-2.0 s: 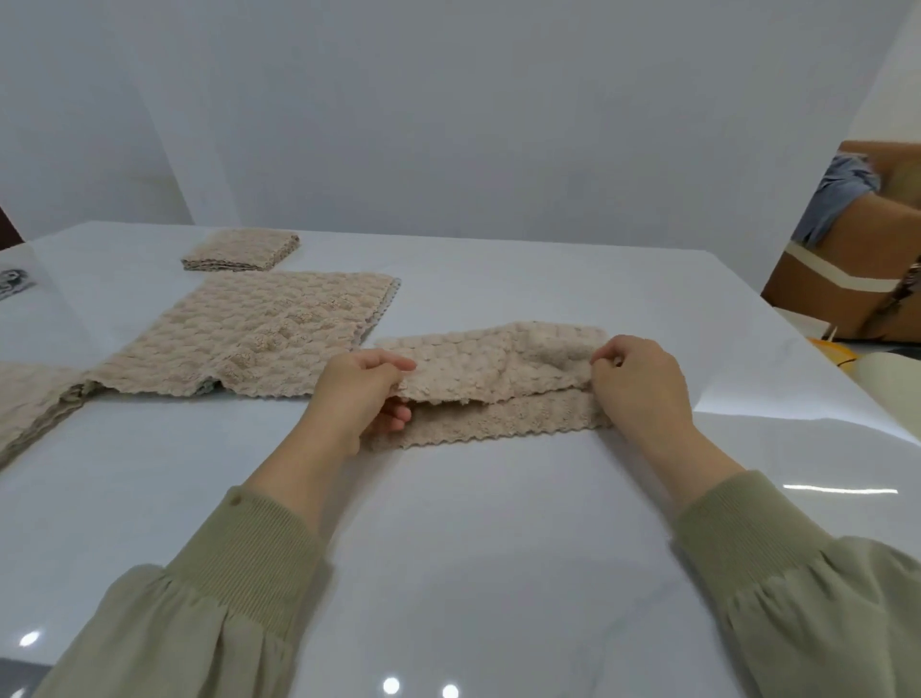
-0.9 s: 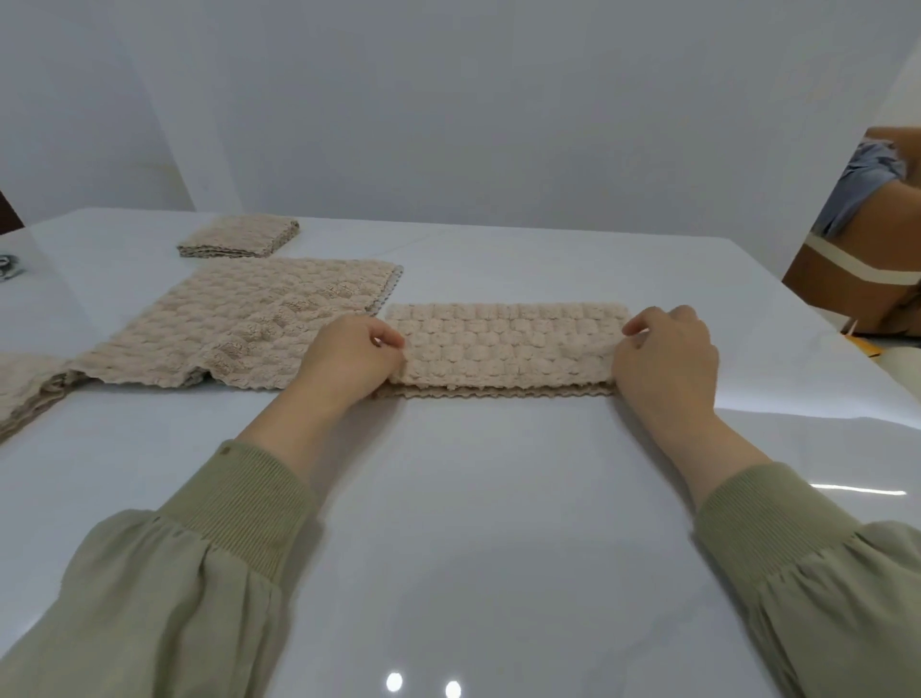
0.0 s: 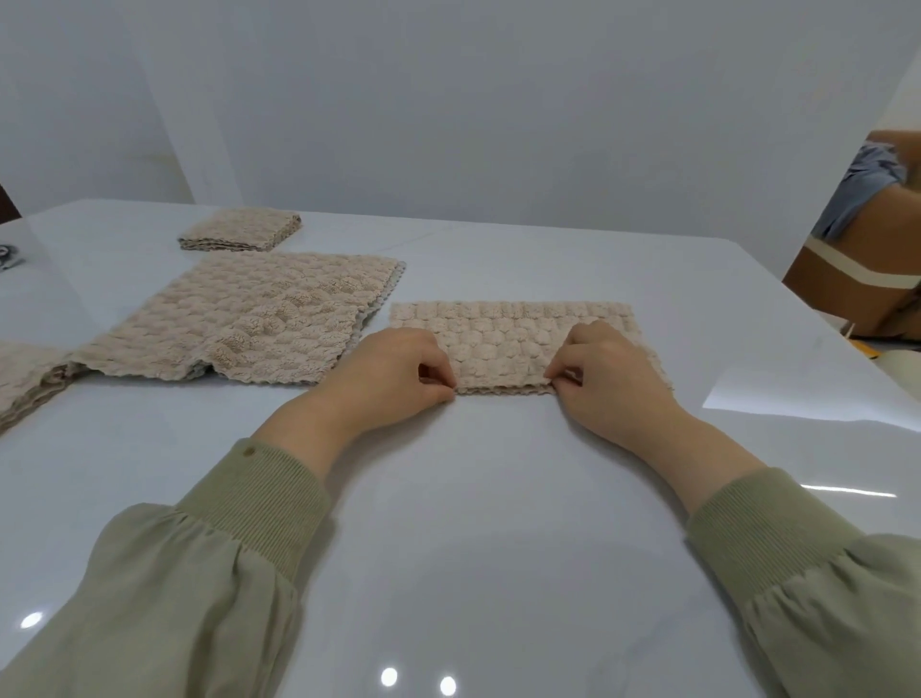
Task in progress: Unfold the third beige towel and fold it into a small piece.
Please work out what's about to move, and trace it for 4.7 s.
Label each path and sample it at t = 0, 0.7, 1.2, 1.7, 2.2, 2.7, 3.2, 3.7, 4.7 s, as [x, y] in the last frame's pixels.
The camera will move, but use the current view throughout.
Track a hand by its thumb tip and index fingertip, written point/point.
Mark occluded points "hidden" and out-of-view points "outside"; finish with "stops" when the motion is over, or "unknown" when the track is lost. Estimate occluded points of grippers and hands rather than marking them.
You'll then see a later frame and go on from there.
left hand: [454, 388]/[458, 386] [459, 357]/[453, 317] [462, 378]/[452, 328] [461, 367]/[454, 333] [437, 344]/[423, 312] [440, 347]/[422, 313] [379, 320]/[383, 312] [385, 311]/[392, 306] [381, 299]/[381, 283]
right hand: [561, 371]/[551, 379] [657, 336]/[661, 363] [653, 355]/[656, 366] [616, 344]/[613, 336] [463, 326]/[464, 308] [560, 311]/[566, 293] [477, 331]/[485, 314] [497, 313]/[500, 311] [510, 318]/[515, 326]

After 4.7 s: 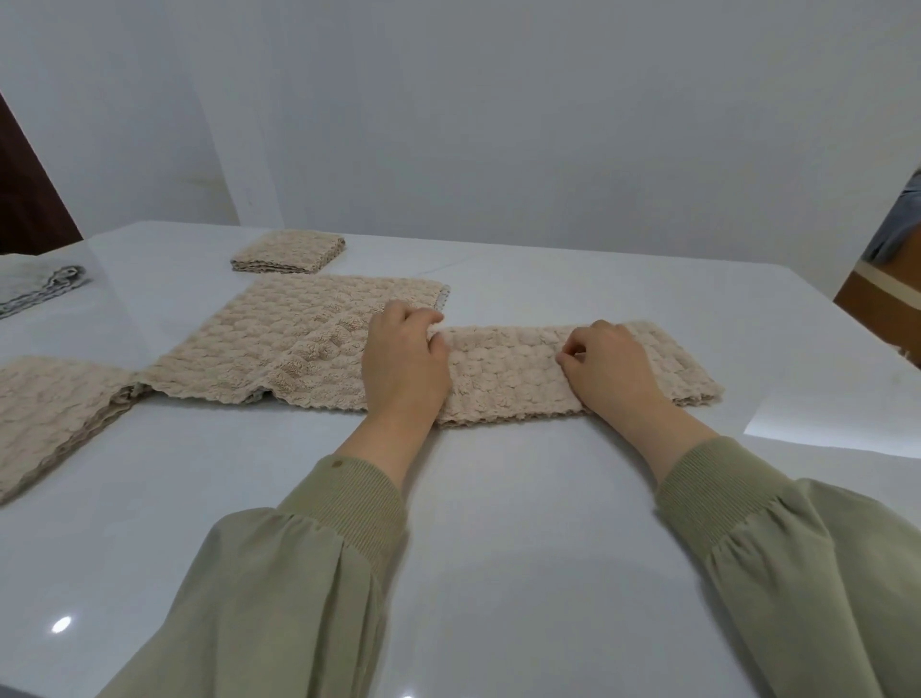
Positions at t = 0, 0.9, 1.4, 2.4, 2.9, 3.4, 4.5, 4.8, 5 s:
beige textured towel: [550, 371] [554, 369] [552, 390] [527, 459] [522, 450] [514, 451] [524, 455] stops
left hand: [435, 326]/[435, 310] [507, 375]/[487, 341] [523, 368]/[489, 394] [490, 364]/[488, 339] [471, 367]/[469, 374] [452, 355]/[449, 352] [476, 359]/[476, 341] [479, 360]/[477, 340] [478, 360]/[457, 307]
right hand: [562, 346]/[567, 355] [628, 339]/[659, 336] [651, 341]/[643, 322] [626, 339]/[623, 375] [570, 358]/[582, 375] [555, 360]/[572, 377] [535, 351]/[553, 340] [536, 354]/[558, 362] [544, 356]/[554, 343]

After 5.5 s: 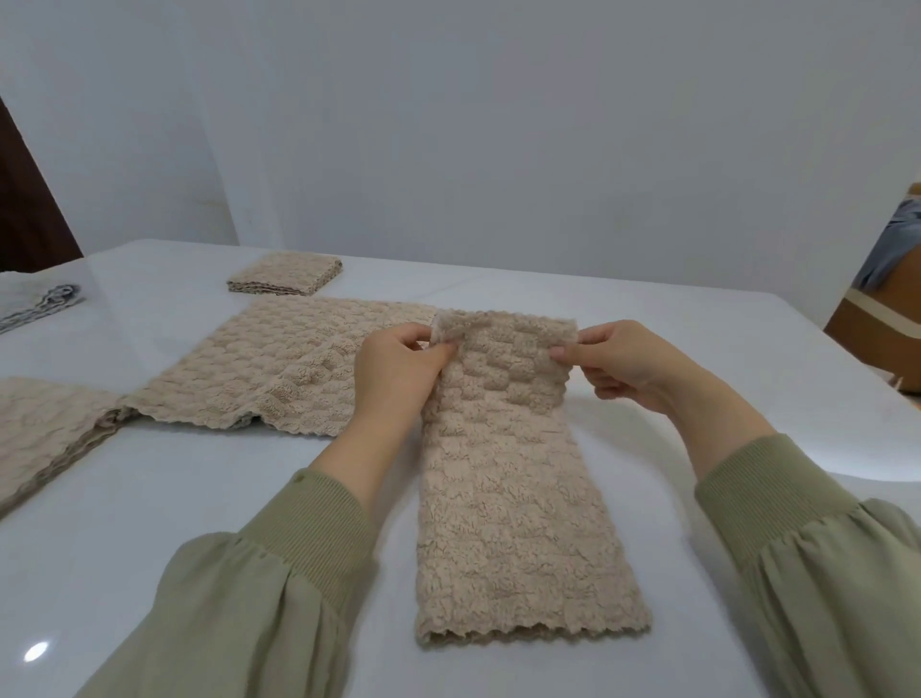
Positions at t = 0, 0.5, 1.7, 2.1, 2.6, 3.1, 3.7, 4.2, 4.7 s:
beige textured towel: [511, 468] [499, 379] [497, 382] [497, 380] [498, 381] [482, 381] [478, 386] [481, 384] [489, 378]
left hand: [457, 337]/[454, 339] [450, 333]/[459, 343] [495, 413]/[488, 400] [477, 416]/[477, 415] [466, 417]/[470, 420] [469, 400]/[459, 427] [438, 329]/[427, 311] [459, 366]/[466, 338] [441, 398]/[448, 396]
right hand: [551, 358]/[579, 363] [560, 333]/[545, 347] [533, 398]/[535, 406] [545, 410]/[538, 408] [544, 433]/[541, 432] [506, 352]/[498, 334] [484, 385]/[484, 346] [496, 380]/[500, 340] [484, 446]/[480, 448]

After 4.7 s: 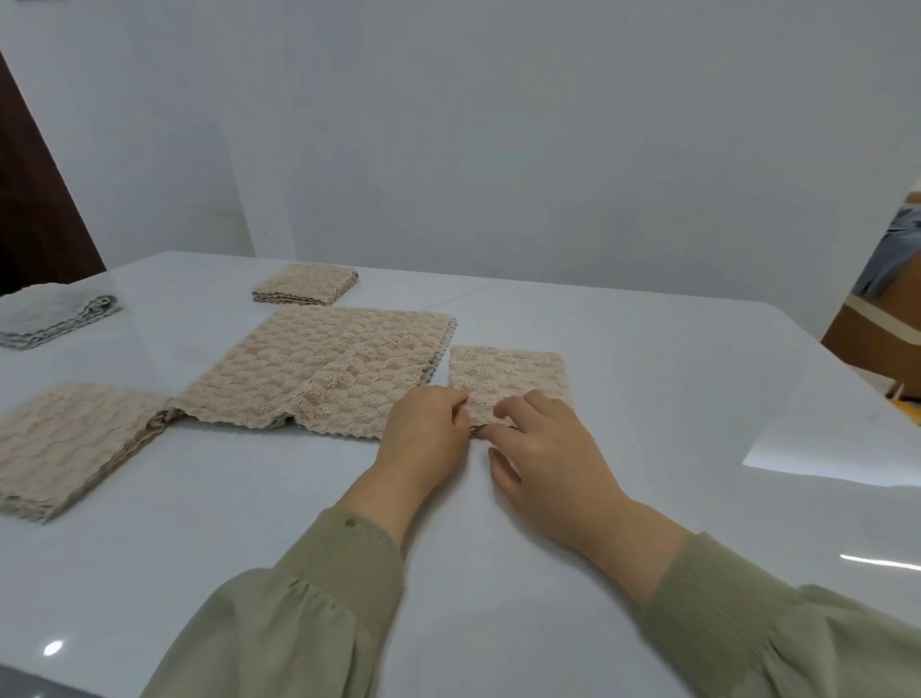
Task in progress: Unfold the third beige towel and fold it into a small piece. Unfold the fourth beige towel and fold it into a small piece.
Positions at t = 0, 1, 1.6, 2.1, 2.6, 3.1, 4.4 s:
beige textured towel: [504, 383] [604, 312] [617, 311] stops
beige textured towel: [325, 367] [325, 367] [325, 367] [325, 367] [316, 359] [316, 364] [502, 385]
left hand: [459, 401]/[465, 400] [535, 360]/[528, 360] [518, 358]/[525, 369] [414, 388]/[428, 375] [376, 365]/[379, 386] [369, 380]/[384, 391] [453, 418]/[437, 372]
right hand: [500, 444]/[495, 447] [600, 346]/[597, 335] [595, 354]/[603, 336] [516, 396]/[513, 380] [512, 388]/[500, 369] [525, 388]/[512, 375] [518, 378]/[536, 326]

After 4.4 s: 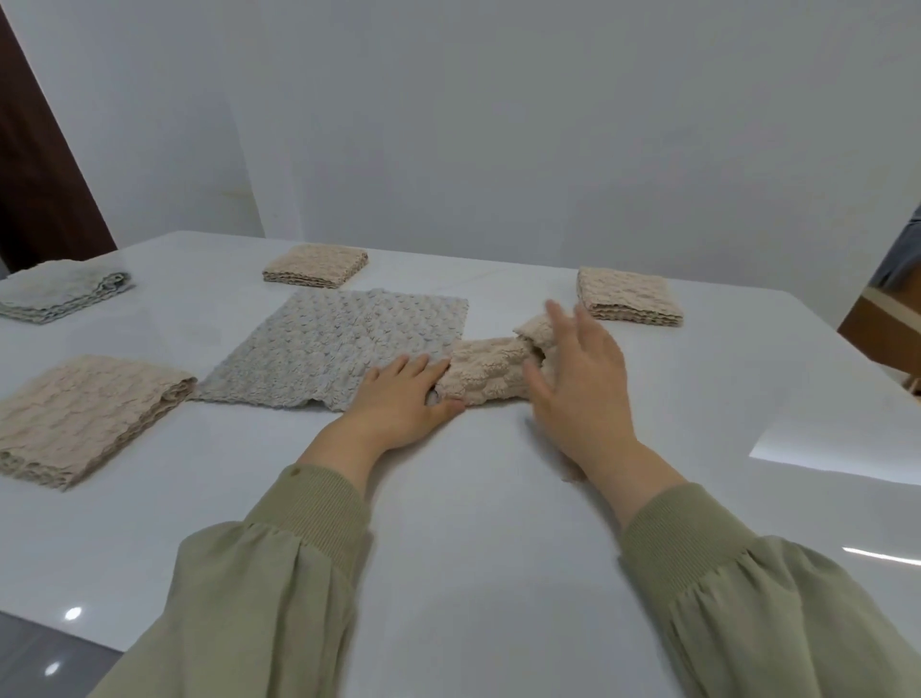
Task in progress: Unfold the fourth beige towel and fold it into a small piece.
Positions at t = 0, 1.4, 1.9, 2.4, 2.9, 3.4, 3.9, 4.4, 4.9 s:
beige textured towel: [511, 367] [563, 416] [571, 422] [584, 398] [598, 404] [579, 436] [575, 433] [572, 436] [581, 442]
left hand: [461, 398]/[446, 352] [497, 383]/[499, 347] [524, 416]/[514, 398] [517, 403]/[521, 382] [477, 393]/[500, 376] [517, 399]/[522, 412] [552, 438]/[548, 383] [549, 365]/[516, 398] [514, 342]/[500, 326]
right hand: [528, 358]/[547, 306] [648, 353]/[630, 335] [593, 384]/[609, 405] [592, 358]/[606, 364] [602, 444]/[602, 461] [617, 420]/[626, 418] [605, 431]/[602, 386] [629, 375]/[653, 386] [668, 367]/[681, 362]

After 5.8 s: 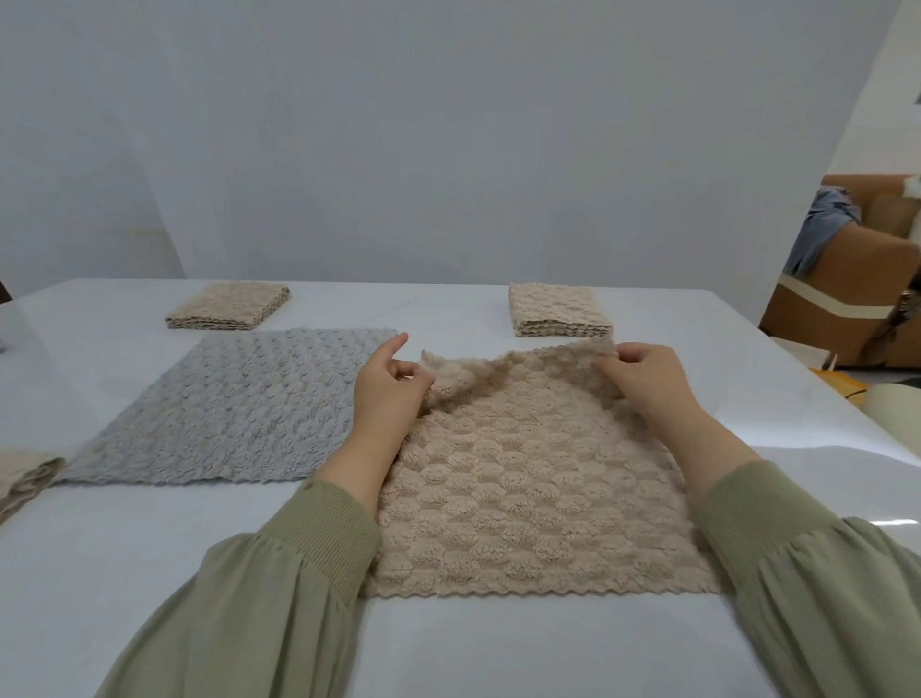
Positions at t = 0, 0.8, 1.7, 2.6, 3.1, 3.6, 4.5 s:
beige textured towel: [530, 461] [518, 381] [518, 429] [522, 433] [527, 432] [524, 434] [517, 431]
left hand: [428, 368]/[402, 328] [402, 336]/[406, 306] [396, 442]/[407, 428] [405, 464]/[412, 459] [398, 451]/[406, 437] [408, 474]/[410, 466] [458, 475]/[461, 479]
right hand: [596, 361]/[625, 371] [617, 313]/[594, 299] [659, 427]/[637, 414] [656, 436]/[654, 429] [689, 425]/[672, 421] [685, 440]/[676, 437] [574, 463]/[565, 474]

